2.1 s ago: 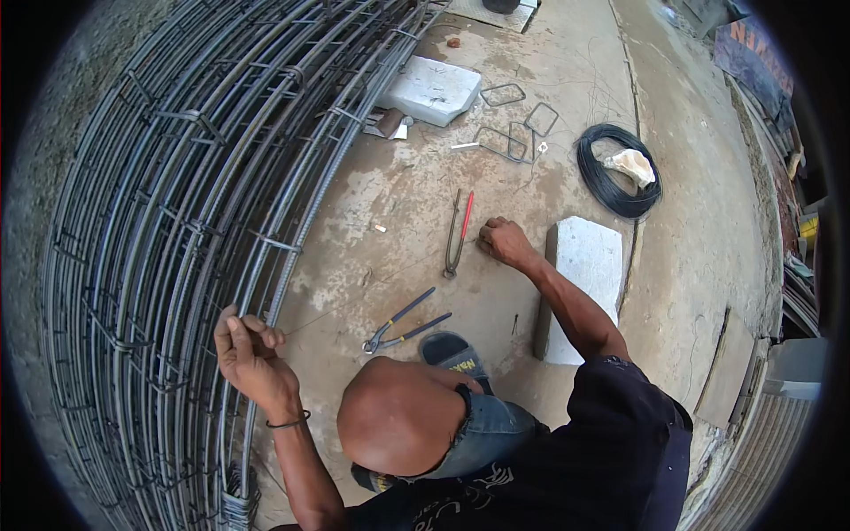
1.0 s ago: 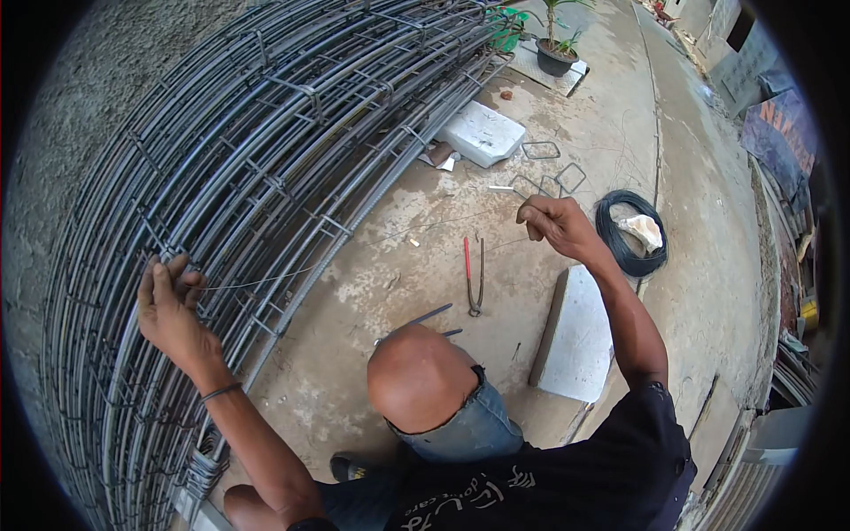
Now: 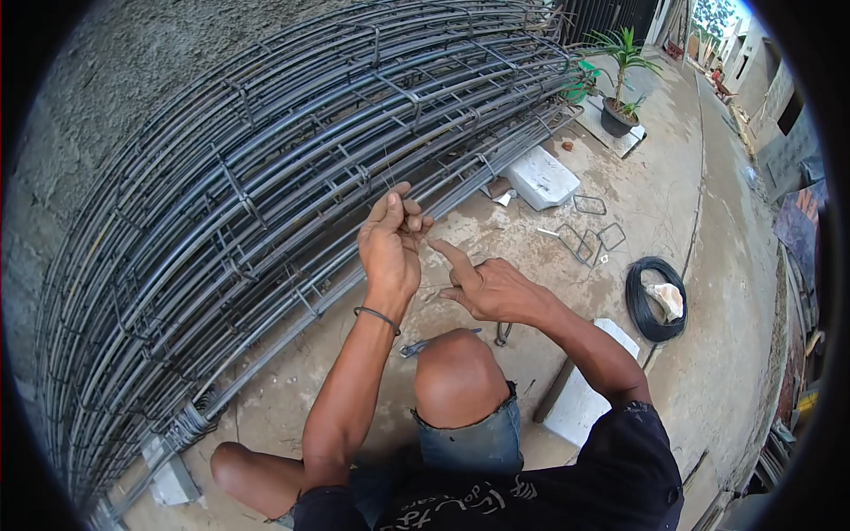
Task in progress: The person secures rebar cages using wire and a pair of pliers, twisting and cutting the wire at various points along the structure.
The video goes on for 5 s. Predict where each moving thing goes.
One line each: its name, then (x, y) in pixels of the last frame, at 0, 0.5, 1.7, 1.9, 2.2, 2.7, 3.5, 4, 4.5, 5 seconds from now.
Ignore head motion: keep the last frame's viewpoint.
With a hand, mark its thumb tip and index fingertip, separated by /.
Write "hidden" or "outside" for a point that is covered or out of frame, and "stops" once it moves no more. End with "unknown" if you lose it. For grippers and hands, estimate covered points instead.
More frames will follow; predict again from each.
thin length of tie wire: (425, 252) (403, 245) (424, 223) (609, 237) (554, 224) (515, 229) (500, 315) (471, 277) (478, 244) (350, 316)
left hand: (387, 195)/(403, 186) (330, 163)/(345, 154) (289, 168)/(272, 162) (299, 238)/(246, 245) (528, 240)/(526, 202) (440, 304)/(443, 298) (393, 198)/(432, 198) (480, 211)/(505, 221) (418, 158)/(426, 133) (172, 191)/(185, 176)
right hand: (451, 298)/(442, 235) (449, 277)/(437, 268) (557, 262)/(558, 253) (630, 229)/(634, 224) (577, 198)/(581, 184) (614, 65)/(626, 85) (578, 383)/(570, 350) (490, 143)/(483, 138) (446, 173)/(437, 176) (462, 350)/(447, 335)

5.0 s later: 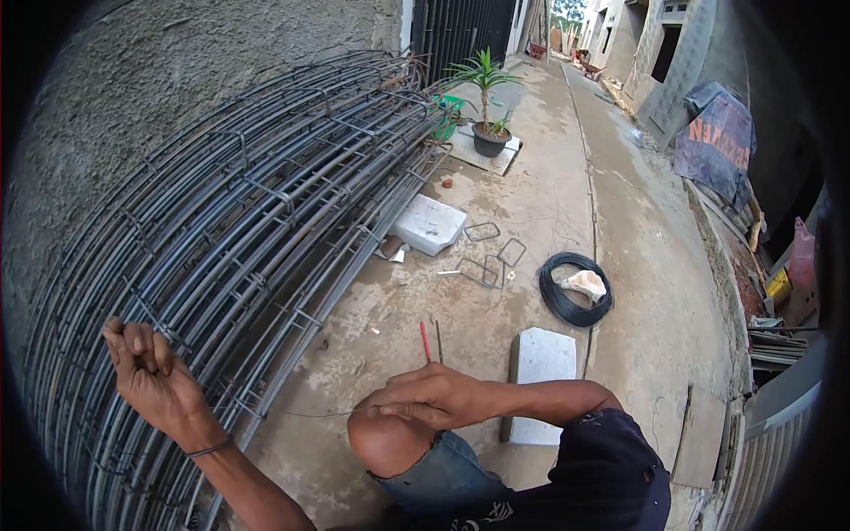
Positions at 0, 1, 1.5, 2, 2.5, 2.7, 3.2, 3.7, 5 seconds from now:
thin length of tie wire: (286, 413) (335, 337) (303, 338) (294, 297) (309, 311) (292, 315) (246, 372) (261, 385) (334, 338)
left hand: (110, 332)/(118, 318) (283, 303)/(294, 290) (219, 277)/(231, 257) (296, 314)/(292, 297) (322, 311)/(321, 299) (298, 306)/(302, 300) (100, 344)/(100, 331) (111, 333)/(117, 315) (289, 308)/(305, 297)
right hand: (392, 413)/(375, 404) (366, 368)/(356, 355) (355, 358)/(337, 332) (304, 286)/(298, 275) (299, 286)/(291, 287) (283, 312)/(283, 268) (379, 369)/(362, 381) (358, 360)/(351, 352) (347, 352)/(352, 363)

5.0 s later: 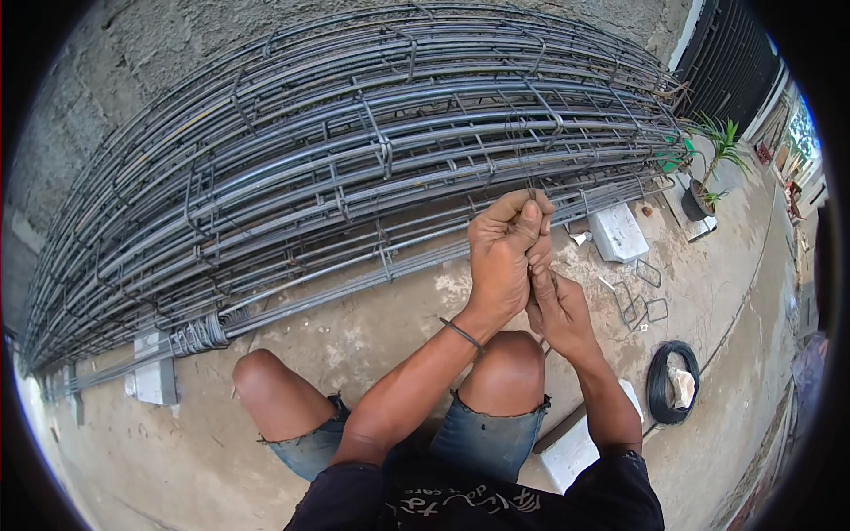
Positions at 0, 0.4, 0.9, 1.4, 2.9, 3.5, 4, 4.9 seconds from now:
thin length of tie wire: (538, 259) (526, 276) (528, 269) (539, 284) (412, 300) (409, 295) (406, 291) (392, 301)
left hand: (535, 206)/(550, 208) (496, 181)/(523, 197) (488, 182)/(515, 181) (484, 233)/(512, 226) (375, 294)/(374, 288) (377, 300)/(374, 294) (386, 300)/(374, 285) (373, 304)/(371, 295)
right hand: (531, 278)/(519, 291) (534, 297)/(531, 307) (534, 287)/(527, 298) (582, 304)/(580, 323) (443, 303)/(440, 301) (434, 295)/(430, 289) (430, 293)/(427, 290) (395, 284)/(393, 283)

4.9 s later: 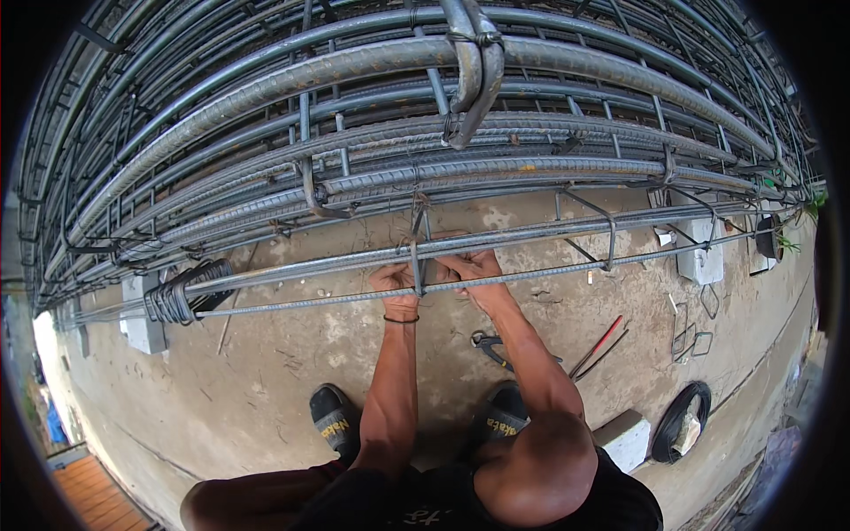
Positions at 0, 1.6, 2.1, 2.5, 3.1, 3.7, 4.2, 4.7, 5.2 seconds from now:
thin length of tie wire: (428, 265) (424, 255) (414, 246) (400, 226) (486, 204) (487, 203) (443, 230) (406, 236) (442, 249)
left hand: (402, 258)/(402, 243) (413, 254)/(412, 248) (408, 241)/(411, 236) (390, 225)/(388, 214) (403, 225)/(402, 214) (396, 227)/(393, 218) (382, 231)/(386, 220) (372, 224)/(375, 223) (384, 243)/(391, 225)
right hand: (438, 254)/(435, 248) (428, 252)/(431, 238) (417, 244)/(419, 235) (418, 231)/(423, 214) (537, 217)/(542, 208) (563, 206)/(552, 214) (497, 239)/(490, 238) (421, 255)/(425, 245) (448, 247)/(443, 247)

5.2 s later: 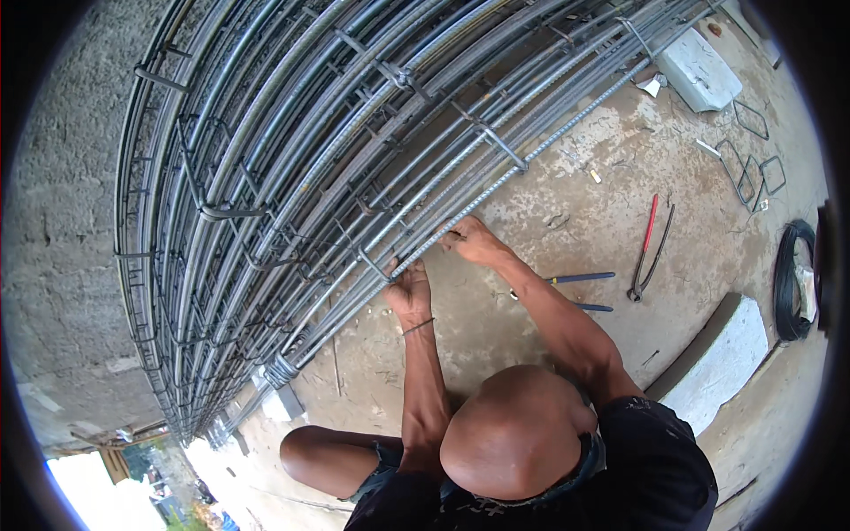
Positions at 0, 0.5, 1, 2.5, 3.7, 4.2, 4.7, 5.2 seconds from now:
thin length of tie wire: (436, 239) (545, 289) (436, 226) (452, 230) (465, 219) (618, 220) (607, 218) (530, 128)
left hand: (387, 261)/(389, 245) (399, 266)/(391, 244) (399, 251)/(397, 248) (418, 249)/(406, 240) (410, 248)/(413, 243) (482, 185)/(497, 177) (473, 156)/(480, 150) (467, 153)/(473, 149)
right hand: (435, 236)/(434, 238) (547, 295)/(546, 299) (432, 216)/(448, 222) (453, 216)/(454, 206) (458, 215)/(462, 216) (628, 244)/(610, 241) (623, 246)/(611, 240) (537, 136)/(528, 139)

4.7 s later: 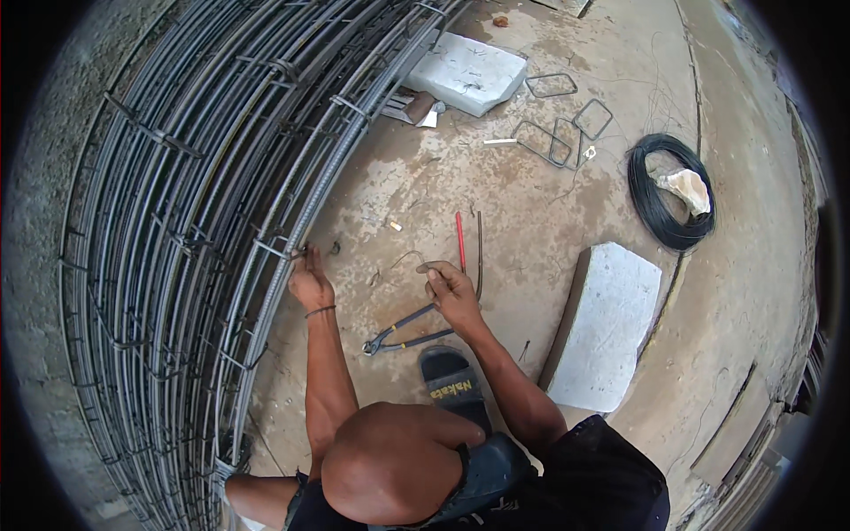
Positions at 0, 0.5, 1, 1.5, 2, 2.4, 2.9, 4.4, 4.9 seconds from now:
thin length of tie wire: (405, 258) (323, 213) (324, 210) (306, 235) (315, 216) (322, 224) (324, 245) (344, 260) (321, 257)
left hand: (294, 253)/(300, 245) (288, 252)/(295, 246) (287, 259)/(293, 252) (294, 265)/(298, 257) (290, 249)/(298, 248) (301, 245)/(307, 248) (308, 246)/(313, 249) (342, 261)/(334, 251) (316, 256)/(319, 253)
right hand: (430, 273)/(418, 273) (329, 218)/(328, 222) (315, 225)/(322, 218) (297, 228)/(302, 228) (298, 223)/(306, 223) (346, 232)/(341, 222) (337, 224)/(321, 218) (349, 254)/(331, 249) (324, 263)/(321, 257)

